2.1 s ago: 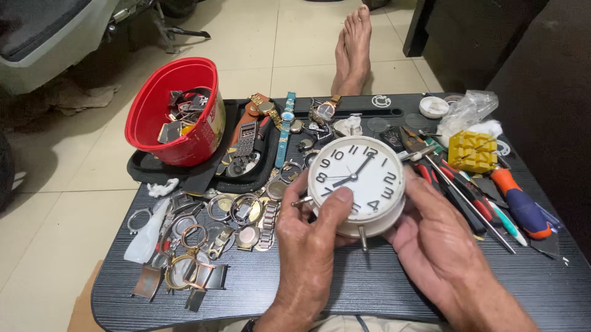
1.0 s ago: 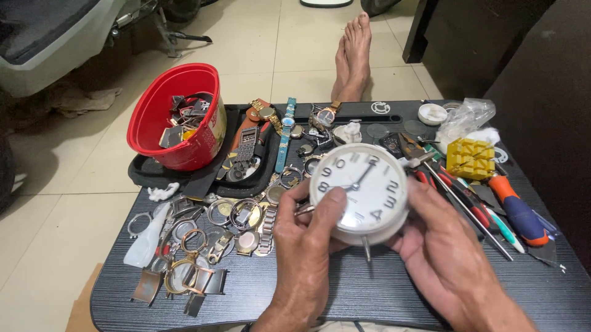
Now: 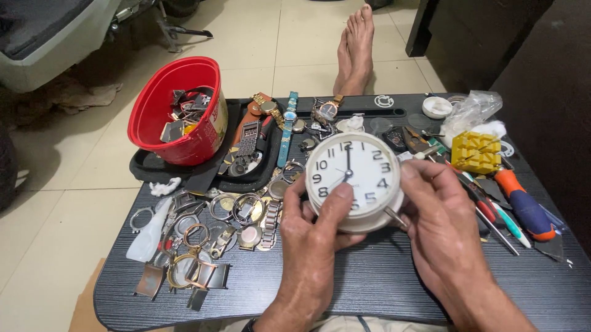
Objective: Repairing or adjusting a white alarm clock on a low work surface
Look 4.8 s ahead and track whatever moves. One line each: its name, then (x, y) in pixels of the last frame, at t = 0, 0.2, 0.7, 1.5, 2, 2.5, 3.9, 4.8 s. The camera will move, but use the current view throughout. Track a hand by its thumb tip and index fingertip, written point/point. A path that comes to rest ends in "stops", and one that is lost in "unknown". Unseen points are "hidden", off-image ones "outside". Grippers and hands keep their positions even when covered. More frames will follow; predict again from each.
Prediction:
white alarm clock: (353, 181) (341, 175) (340, 177) (351, 175) (352, 184) (354, 196) (346, 181) (347, 182)
left hand: (345, 196)/(313, 176) (331, 190)/(308, 175) (332, 190)/(306, 176) (335, 192)/(316, 181) (347, 210)/(322, 170) (341, 197)/(324, 171) (338, 192)/(311, 179) (340, 192)/(315, 180)
right hand: (407, 177)/(398, 168) (391, 200)/(395, 177) (386, 208)/(394, 177) (404, 169)/(394, 156) (405, 166)/(390, 158) (403, 169)/(378, 161) (395, 190)/(391, 166) (398, 177)/(383, 164)

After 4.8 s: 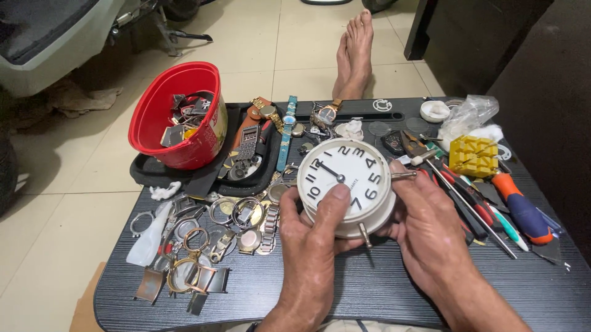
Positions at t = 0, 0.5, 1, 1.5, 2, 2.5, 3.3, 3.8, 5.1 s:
white alarm clock: (345, 186) (351, 190) (346, 187) (349, 192) (357, 190) (365, 197) (353, 190) stops
left hand: (338, 196)/(313, 183) (346, 203)/(314, 184) (339, 201)/(313, 183) (339, 202)/(314, 187) (348, 203)/(319, 183) (355, 208)/(322, 186) (339, 199)/(314, 185) stops
right hand: (396, 181)/(381, 168) (403, 168)/(381, 164) (398, 192)/(380, 182) (399, 176)/(377, 167) (403, 173)/(385, 168) (413, 174)/(393, 159) (411, 185)/(398, 187) (402, 190)/(390, 184) (407, 180)/(391, 176)

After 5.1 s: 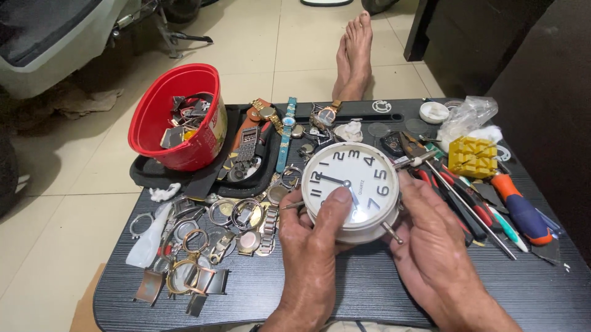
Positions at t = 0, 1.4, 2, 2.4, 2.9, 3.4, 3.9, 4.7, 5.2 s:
white alarm clock: (351, 190) (363, 196) (358, 193) (352, 190) stops
small gray and yellowish prying blade: hidden hidden hidden (398, 223) (402, 197) (411, 177) (413, 178) (415, 176) (407, 179)
left hand: (339, 200)/(314, 186) (339, 204)/(329, 185) (341, 202)/(337, 189) (332, 197)/(327, 186) (329, 193)/(322, 185) stops
right hand: (407, 182)/(391, 179) (422, 178)/(400, 168) (412, 192)/(400, 175) (404, 202)/(392, 178) (418, 193)/(418, 178) (428, 168)/(434, 161) (424, 183)/(419, 168) (423, 177)/(428, 183) (405, 189)/(400, 180)

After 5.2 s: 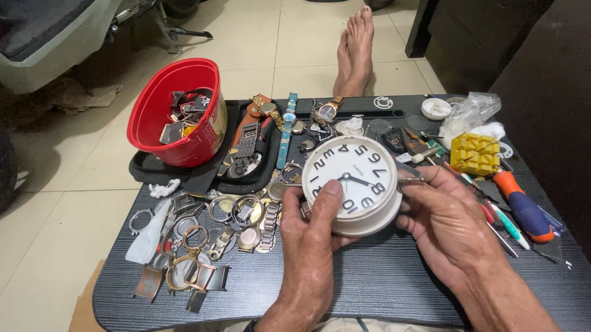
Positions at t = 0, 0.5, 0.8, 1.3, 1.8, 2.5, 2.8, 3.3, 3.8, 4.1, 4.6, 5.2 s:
white alarm clock: (351, 184) (357, 187) (355, 187) (354, 188) (353, 189) (361, 192) (363, 194) (356, 189) (354, 181) (363, 189) (355, 188) (362, 188)
small gray and yellowish prying blade: (408, 173) hidden hidden hidden (408, 179) (408, 193) (408, 200) (408, 210) (407, 211) (407, 211) (406, 212) hidden
left hand: (331, 191)/(322, 182) (340, 196)/(323, 176) (339, 196)/(318, 174) (331, 195)/(321, 177) (327, 193)/(325, 185) (338, 199)/(320, 177) (340, 201)/(321, 177) (332, 198)/(318, 174) (339, 197)/(318, 177) (344, 190)/(324, 184) (336, 189)/(303, 173) (343, 195)/(328, 166)
right hand: (407, 184)/(401, 175) (410, 190)/(402, 175) (412, 196)/(403, 180) (413, 202)/(406, 196) (412, 198)/(404, 175) (419, 187)/(407, 172) (417, 184)/(412, 179) (408, 184)/(404, 183) (407, 184)/(400, 178) (417, 182)/(402, 170) (412, 196)/(404, 206) (418, 182)/(410, 191)

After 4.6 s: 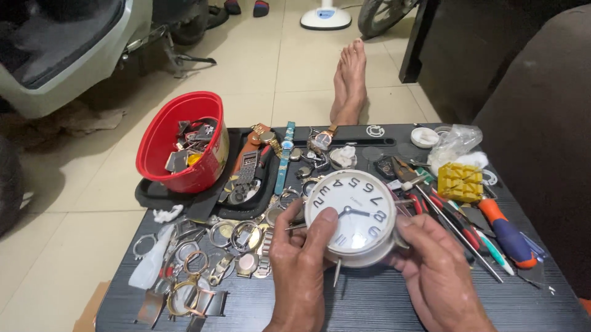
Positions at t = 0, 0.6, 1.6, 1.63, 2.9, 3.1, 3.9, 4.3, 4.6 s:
white alarm clock: (351, 216) (358, 217) (351, 215) (352, 216) (362, 223) (347, 213) (365, 222) (359, 220) (360, 221)
small gray and yellowish prying blade: (401, 240) hidden hidden hidden hidden (392, 248) (398, 238) (401, 233) (404, 229)
left hand: (333, 219)/(301, 201) (339, 226)/(325, 195) (331, 221)/(319, 195) (333, 222)/(320, 195) (345, 230)/(321, 204) (333, 223)/(308, 199) (353, 235)/(322, 203) (345, 230)/(319, 204) (347, 231)/(319, 203)
right hand: (406, 224)/(399, 233) (411, 211)/(404, 219) (405, 222)/(401, 235) (406, 218)/(402, 231) (405, 204)/(397, 205) (397, 228)/(388, 243) (415, 190)/(404, 207) (413, 196)/(401, 215) (415, 213)/(398, 222)

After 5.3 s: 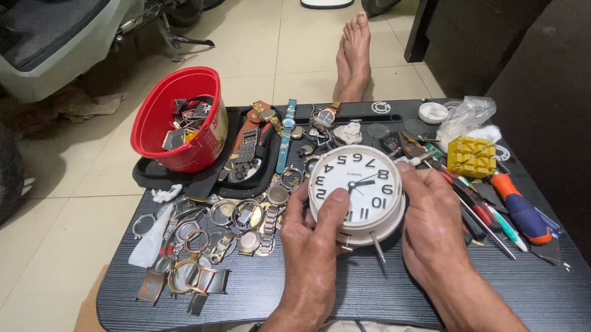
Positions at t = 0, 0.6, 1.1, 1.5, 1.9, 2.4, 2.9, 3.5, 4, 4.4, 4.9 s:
white alarm clock: (356, 193) (355, 193) (358, 192) (341, 184) (348, 188) (357, 193) (341, 186) (345, 190) (352, 195) stops
small gray and yellowish prying blade: hidden hidden hidden (381, 215) (383, 214) (386, 213) (388, 211) (396, 204) (402, 197) (408, 191) (406, 187)
left hand: (338, 201)/(316, 182) (338, 202)/(312, 183) (355, 206)/(316, 186) (335, 196)/(312, 180) (342, 202)/(310, 182) (345, 196)/(317, 188) (333, 195)/(308, 188) (336, 197)/(323, 182) (340, 203)/(323, 177) (340, 202)/(328, 176) (339, 202)/(332, 175)
right hand: (407, 167)/(398, 184) (404, 171)/(396, 184) (411, 174)/(403, 184) (393, 194)/(392, 211) (402, 184)/(393, 199) (405, 163)/(400, 180) (391, 190)/(395, 204) (398, 171)/(400, 187) (400, 177)/(392, 189) (412, 177)/(409, 195) (410, 176)/(403, 179)

